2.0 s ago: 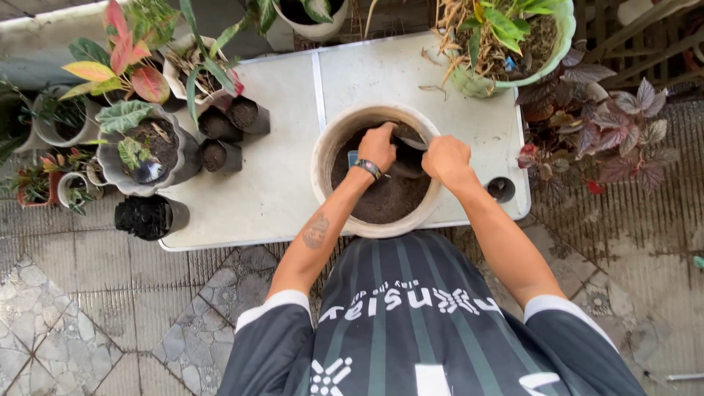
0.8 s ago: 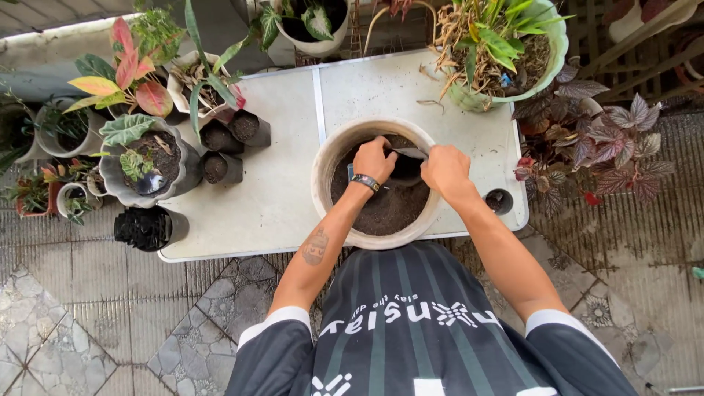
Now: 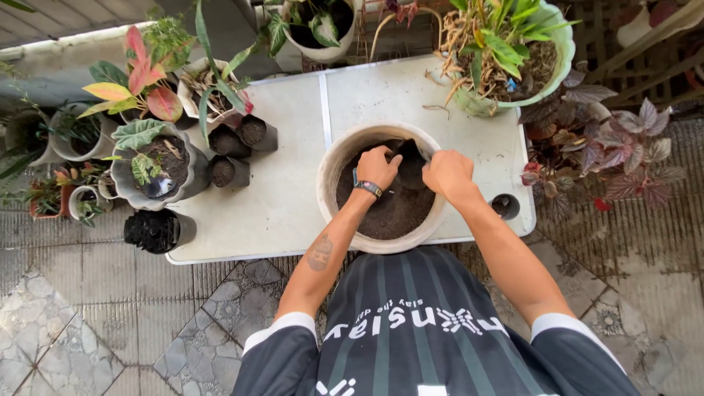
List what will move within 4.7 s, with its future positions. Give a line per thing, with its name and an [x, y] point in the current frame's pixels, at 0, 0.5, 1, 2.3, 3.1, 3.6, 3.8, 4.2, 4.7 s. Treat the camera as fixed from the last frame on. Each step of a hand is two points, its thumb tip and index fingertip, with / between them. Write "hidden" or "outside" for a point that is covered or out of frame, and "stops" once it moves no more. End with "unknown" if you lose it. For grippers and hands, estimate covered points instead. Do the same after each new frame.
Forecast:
black plastic seedling bag: [411, 167] [413, 173] [416, 173] [413, 178] stops
small light blue square pot: [355, 175] [355, 175] [355, 175] [375, 203] [370, 181] [370, 175] [366, 169] [369, 153] [395, 153]
left hand: [399, 157]/[391, 154] [401, 163]/[399, 157] [404, 162]/[404, 157] [375, 195]/[366, 190] [371, 201]/[362, 163] [367, 188]/[356, 160] [367, 185]/[351, 150] [370, 170]/[355, 138] [400, 180]/[384, 129]
right hand: [431, 172]/[438, 176] [429, 180]/[439, 183] [432, 177]/[442, 181] [427, 168]/[435, 156] [428, 169]/[434, 160] [433, 166]/[426, 167] [430, 169]/[422, 160] stops

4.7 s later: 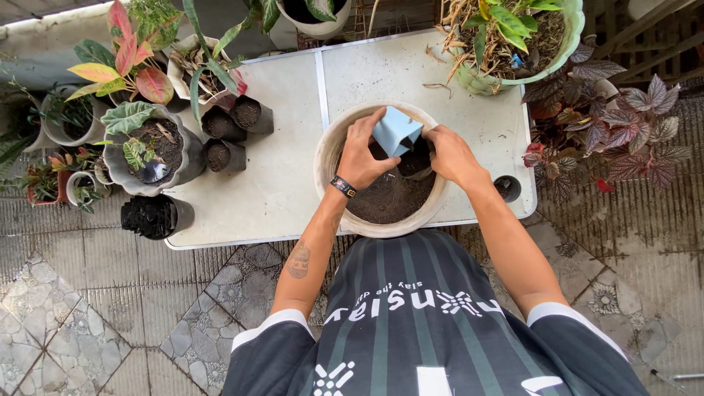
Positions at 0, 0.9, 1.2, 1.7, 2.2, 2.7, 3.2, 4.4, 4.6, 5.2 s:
small light blue square pot: [396, 131] [406, 130] [408, 132] [374, 129] [370, 156] [355, 157] stops
left hand: [401, 159]/[384, 105] [399, 158]/[394, 107] [395, 158]/[402, 111] [382, 147]/[354, 117] [371, 146]/[362, 146] [392, 149]/[389, 150] [397, 147]/[393, 146] [396, 143]/[392, 143] [398, 140]/[396, 139] [398, 145]/[395, 131]
right hand: [433, 154]/[424, 138] [431, 154]/[425, 140] [432, 154]/[425, 142] [434, 152]/[424, 139] [424, 150]/[439, 140] [437, 168]/[447, 171] [436, 160]/[445, 157] [442, 152]/[449, 154] [436, 152]/[445, 156] [435, 150]/[442, 149]

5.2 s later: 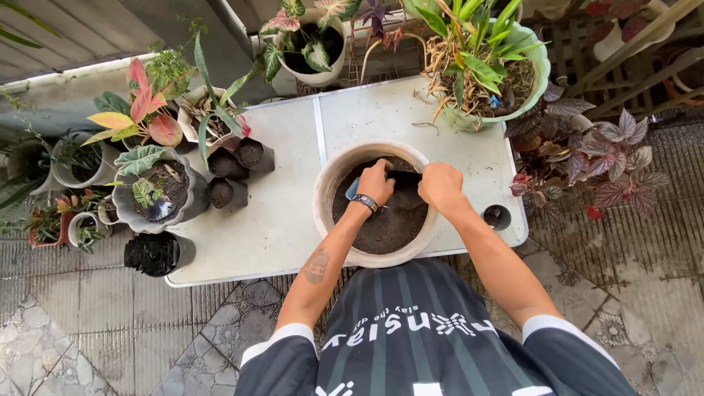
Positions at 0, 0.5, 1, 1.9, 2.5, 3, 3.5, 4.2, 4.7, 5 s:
left hand: [391, 179]/[388, 166] [387, 175]/[378, 151] [391, 177]/[379, 151] [392, 170]/[380, 159] [390, 170]/[379, 159] [406, 170]/[405, 169] [409, 168]/[411, 168] [405, 163]/[403, 170] [409, 164]/[393, 179] [404, 164]/[400, 170]
right hand: [426, 182]/[433, 181] [419, 183]/[431, 183] [418, 188]/[433, 185] [406, 170]/[411, 176] [413, 173]/[413, 177] [409, 175]/[407, 159] [411, 170]/[423, 167] [412, 165]/[411, 162] [416, 167]/[412, 163] [409, 170]/[408, 162]

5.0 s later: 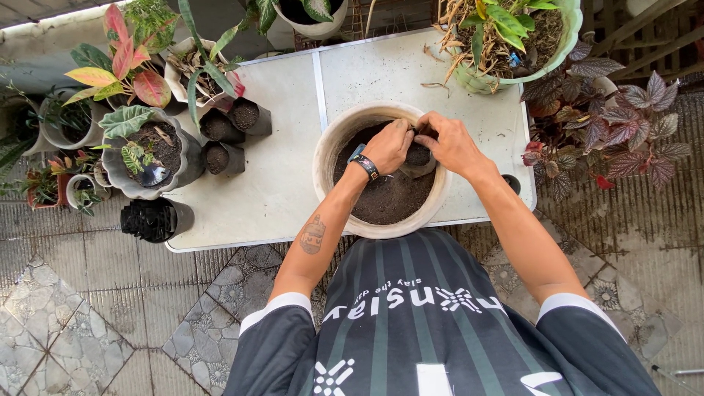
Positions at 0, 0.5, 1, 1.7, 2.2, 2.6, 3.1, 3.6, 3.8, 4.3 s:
left hand: [412, 132]/[407, 137] [411, 142]/[414, 139] [398, 147]/[395, 145] [396, 144]/[395, 145] [398, 145]/[398, 146] [398, 139]/[396, 140] [395, 132]/[390, 131] [401, 129]/[403, 128] [404, 130]/[408, 133] [409, 136]/[413, 140]
right hand: [417, 138]/[416, 129] [421, 143]/[418, 128] [421, 145]/[414, 145] [419, 149]/[420, 154] [428, 153]/[429, 158] [426, 155]/[428, 159] [411, 149]/[411, 149] [412, 138]/[405, 135] [411, 142]/[407, 137] [414, 141]/[410, 132]

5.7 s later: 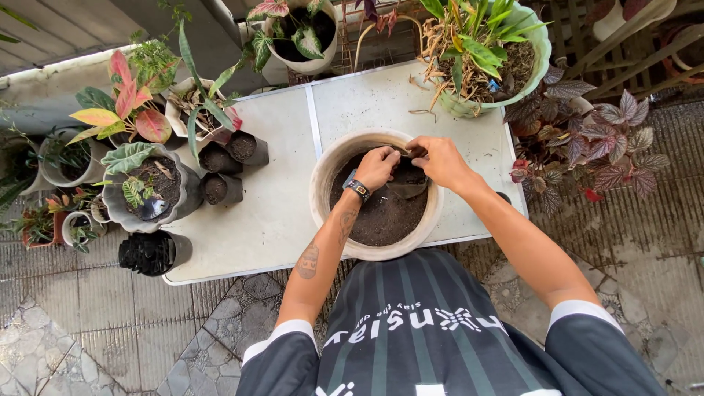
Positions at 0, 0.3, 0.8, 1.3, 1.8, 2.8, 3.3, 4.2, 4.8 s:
left hand: [398, 153]/[400, 162] [404, 154]/[401, 160] [400, 154]/[398, 167] [408, 159]/[405, 166] [406, 161]/[404, 160] [407, 167]/[403, 172] [403, 160]/[401, 166] [410, 159]/[412, 160] [408, 152]/[408, 153]
right hand: [414, 162]/[406, 149] [412, 166]/[403, 150] [412, 170]/[405, 154] [415, 165]/[405, 132] [408, 166]/[406, 158] [419, 167]/[424, 151] [422, 160]/[423, 153] [412, 157]/[412, 152] [409, 158]/[409, 138]

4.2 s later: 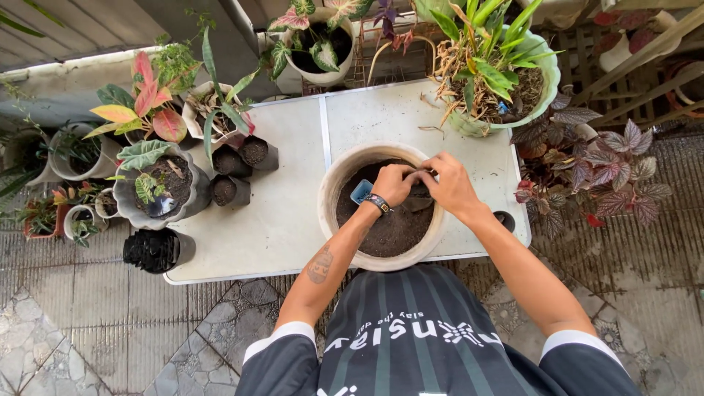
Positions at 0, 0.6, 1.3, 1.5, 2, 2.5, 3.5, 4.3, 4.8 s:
left hand: [418, 173]/[419, 174] [416, 166]/[416, 167] [414, 163]/[413, 167] [414, 168]/[414, 173] [410, 171]/[405, 180] [406, 184]/[406, 179] [396, 178]/[390, 182] [398, 177]/[393, 185] [398, 185]/[390, 183]
right hand: [420, 171]/[420, 167] [418, 171]/[419, 152] [414, 170]/[419, 154] [416, 172]/[419, 161] [423, 179]/[419, 175] [421, 189]/[418, 176] [427, 181]/[438, 183] [430, 179]/[436, 176] [430, 183]/[436, 181]

